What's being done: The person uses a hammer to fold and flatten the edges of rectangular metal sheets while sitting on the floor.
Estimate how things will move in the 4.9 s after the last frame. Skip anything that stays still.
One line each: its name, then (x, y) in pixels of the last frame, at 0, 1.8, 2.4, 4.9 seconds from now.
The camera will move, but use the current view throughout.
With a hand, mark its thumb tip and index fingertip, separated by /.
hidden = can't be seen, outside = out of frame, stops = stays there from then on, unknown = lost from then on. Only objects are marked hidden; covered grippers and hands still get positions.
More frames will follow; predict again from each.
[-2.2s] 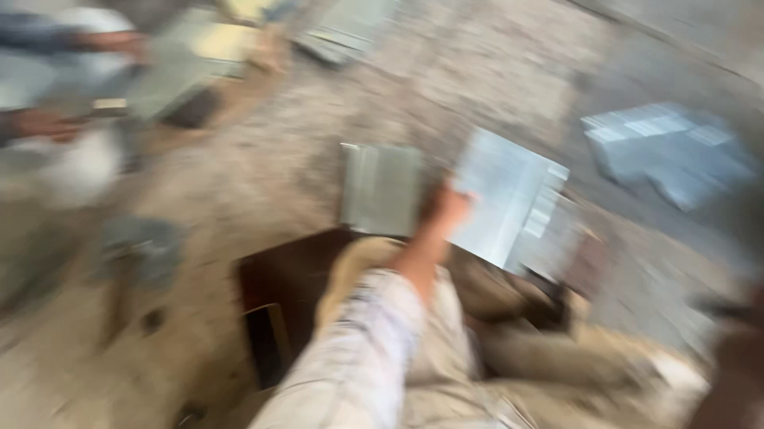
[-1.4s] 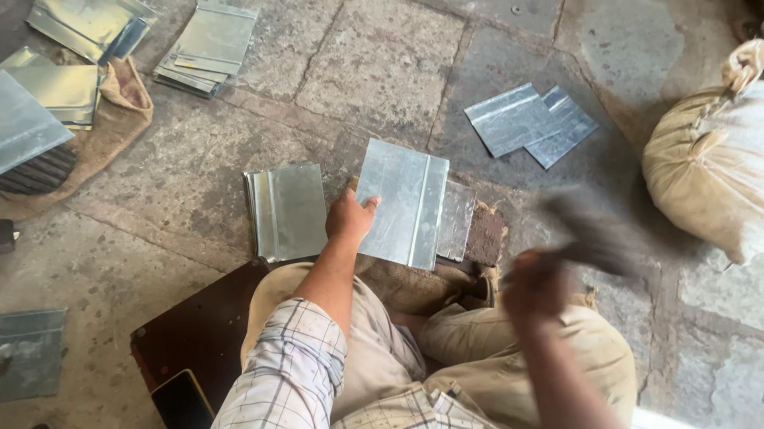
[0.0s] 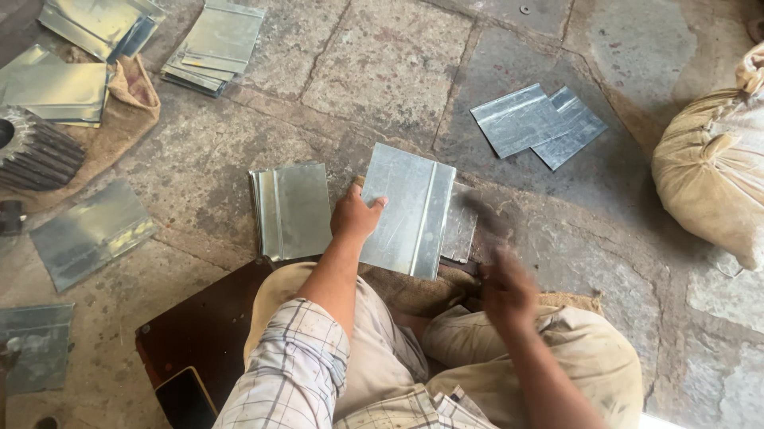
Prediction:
ridged rectangular metal sheet: (407, 211) (414, 223) (418, 225) (418, 231)
dark metal hammer: (497, 238) (669, 175) (604, 179) (516, 231)
left hand: (385, 200)/(361, 184) (397, 202)/(367, 175) (399, 202)/(375, 177) (403, 207)/(380, 179)
right hand: (491, 262)/(490, 248) (631, 231)/(641, 225) (583, 220)/(584, 234) (519, 249)/(519, 248)

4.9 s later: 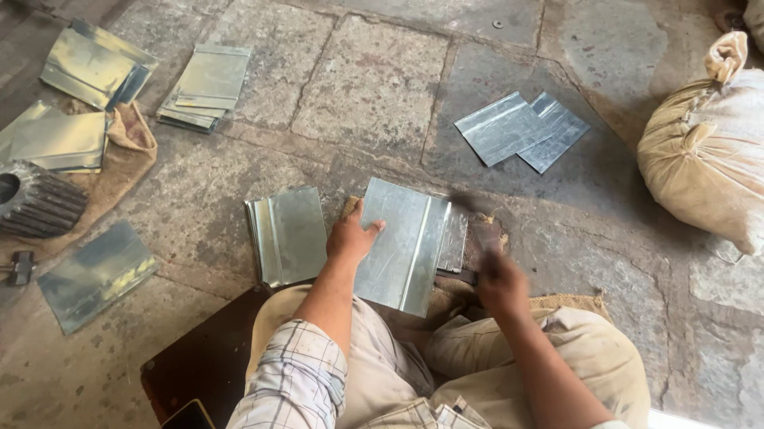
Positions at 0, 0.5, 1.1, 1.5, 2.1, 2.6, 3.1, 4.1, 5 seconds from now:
dark metal hammer: (488, 236) (648, 210) (612, 181) (501, 197) (477, 213) (539, 189) (482, 209) (540, 132) (633, 193)
left hand: (383, 224)/(359, 200) (384, 225)/(361, 201) (385, 226)/(361, 202) (383, 225)/(360, 201) (383, 223)/(362, 200) (393, 245)/(366, 203) stops
right hand: (493, 253)/(494, 252) (570, 228)/(567, 231) (562, 217)/(560, 226) (503, 231)/(509, 220) (481, 239)/(489, 224) (537, 223)/(540, 218) (489, 227)/(489, 225) (536, 178)/(536, 178) (564, 205)/(559, 207)

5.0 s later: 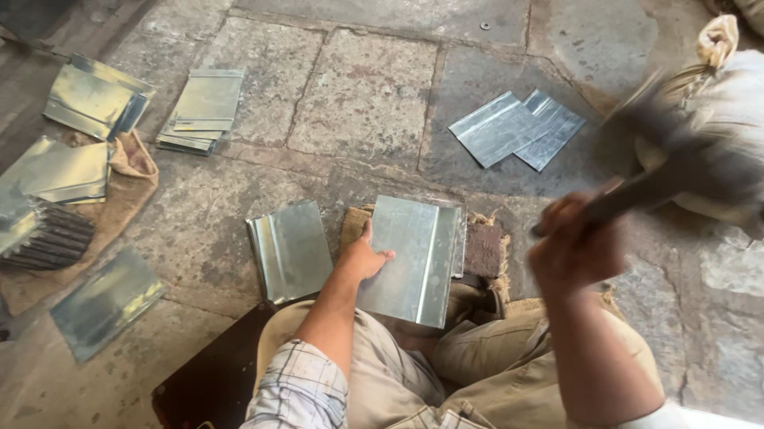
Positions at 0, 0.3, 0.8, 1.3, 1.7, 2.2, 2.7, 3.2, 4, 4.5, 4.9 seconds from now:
ridged rectangular metal sheet: (409, 260) (408, 258) (412, 254) (414, 245) (414, 242) (413, 236) (408, 230) (409, 227) (401, 219) (397, 216) (399, 211)
dark metal hammer: (639, 193) (473, 216) (526, 218) (670, 102) (484, 218) (560, 217) (680, 141) (500, 178) (529, 156) (460, 231) (678, 209)
left hand: (392, 256)/(363, 217) (392, 250)/(363, 212) (394, 246)/(364, 209) (397, 236)/(363, 211) (397, 231)/(369, 216) (393, 228)/(363, 216) (385, 224)/(357, 216) (383, 223)/(359, 218) (376, 218)/(351, 216) stops
right hand: (565, 209)/(560, 212) (486, 240)/(490, 231) (518, 227)/(517, 237) (606, 171)/(609, 170) (497, 245)/(506, 231) (529, 234)/(524, 239) (623, 178)/(634, 162) (515, 219)/(517, 226) (528, 200)/(536, 205) (474, 256)/(476, 248) (601, 231)/(581, 228)

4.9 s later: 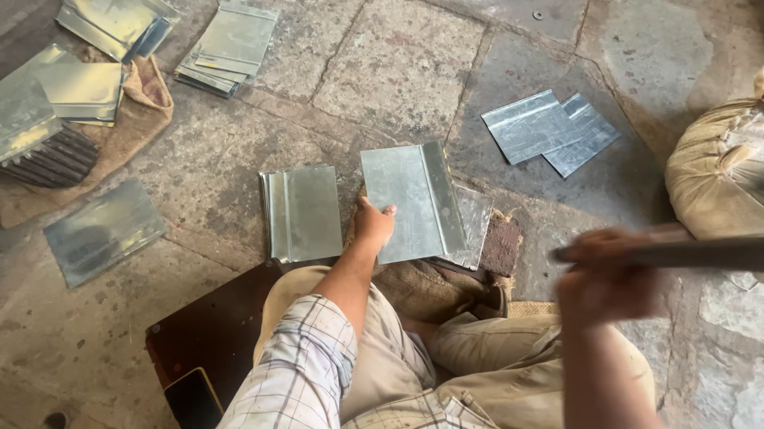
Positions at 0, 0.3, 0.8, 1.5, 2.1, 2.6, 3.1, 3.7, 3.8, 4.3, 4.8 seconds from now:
ridged rectangular metal sheet: (413, 203) (410, 202) (412, 200) (414, 199) (414, 199) (412, 198) (410, 198) (395, 192) (397, 189) (432, 231) (412, 194)
dark metal hammer: (686, 254) (490, 215) (497, 253) (513, 255) (646, 287) (650, 201) (494, 263) (510, 280) (510, 278) (513, 299) (533, 281)
left hand: (392, 206)/(364, 198) (392, 204)/(366, 199) (392, 203)/(364, 197) (391, 201)/(367, 194) (390, 201)/(369, 195) (389, 198)/(366, 191) (387, 198)/(365, 192) (371, 186)/(359, 181) (373, 186)/(362, 180) (386, 208)/(367, 190) (398, 199)/(369, 201)
right hand: (612, 260)/(593, 254) (499, 254)/(504, 249) (494, 274)/(494, 272) (508, 275)/(506, 266) (589, 297)/(564, 287) (610, 260)/(628, 246) (501, 303)/(511, 282) (506, 298)/(502, 306) (505, 297)/(502, 305) (507, 272)/(503, 276) (525, 276)/(519, 281)

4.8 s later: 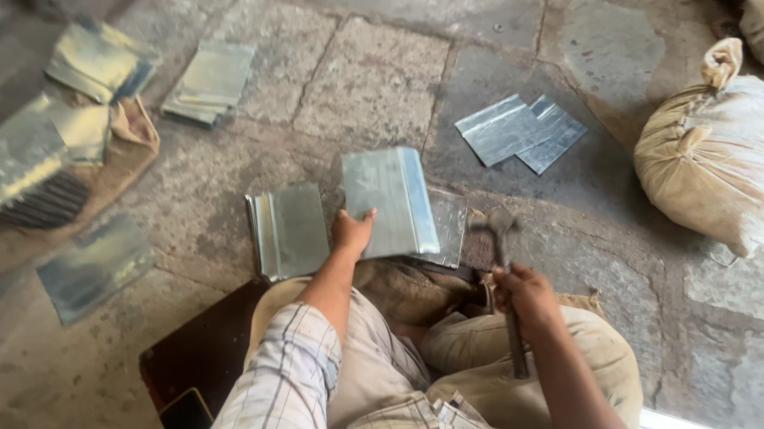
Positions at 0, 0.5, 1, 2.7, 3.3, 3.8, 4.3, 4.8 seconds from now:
ridged rectangular metal sheet: (389, 203) (385, 195) (388, 193) (394, 197) (402, 199) (408, 202) stops
dark metal hammer: (505, 272) (596, 282) (630, 234) (475, 261) (568, 292) (713, 290) (552, 203) (465, 248)
left hand: (376, 209)/(350, 213) (379, 206)/(346, 210) (379, 204)/(348, 207) (382, 203)/(346, 207) (390, 206)/(354, 207) (395, 209)/(352, 194) (396, 210)/(356, 192) (396, 210)/(358, 194)
right hand: (497, 268)/(492, 273) (525, 260)/(522, 253) (656, 246)/(653, 238) (478, 283)/(470, 280) (516, 283)/(511, 282) (685, 283)/(670, 281) (522, 251)/(522, 253) (471, 282)/(475, 294)

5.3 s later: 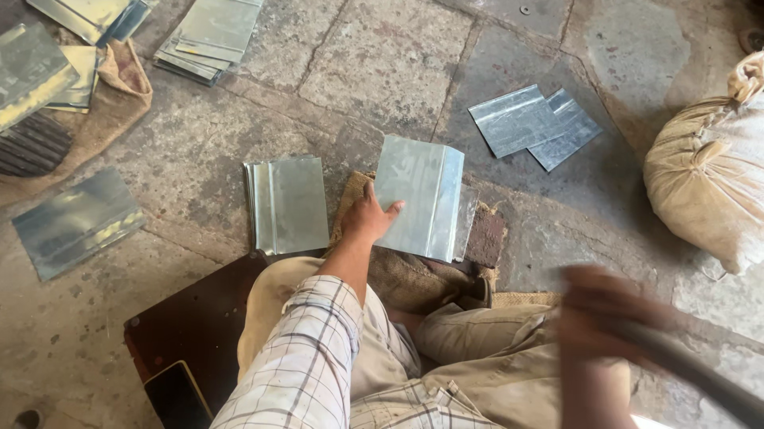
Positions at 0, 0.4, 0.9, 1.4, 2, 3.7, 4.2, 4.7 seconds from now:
ridged rectangular metal sheet: (418, 198) (418, 204) (416, 206) (417, 206) (420, 213) (416, 216) (414, 223) (415, 230)
dark metal hammer: (674, 355) (598, 216) (465, 241) (646, 346) (730, 347) (473, 233) (706, 351) (739, 275)
left hand: (402, 204)/(366, 181) (402, 208)/(367, 185) (402, 211)/(367, 185) (401, 214)/(367, 186) (404, 202)/(365, 185) (403, 215)/(368, 188) (405, 221)/(366, 189) (403, 229)/(368, 186)
right hand: (654, 323)/(600, 297) (591, 257)/(557, 265) (477, 276)/(474, 298) (568, 287)/(554, 295) (742, 377)/(683, 320) (483, 264)/(477, 279) (668, 303)/(625, 296) (703, 287)/(657, 268)

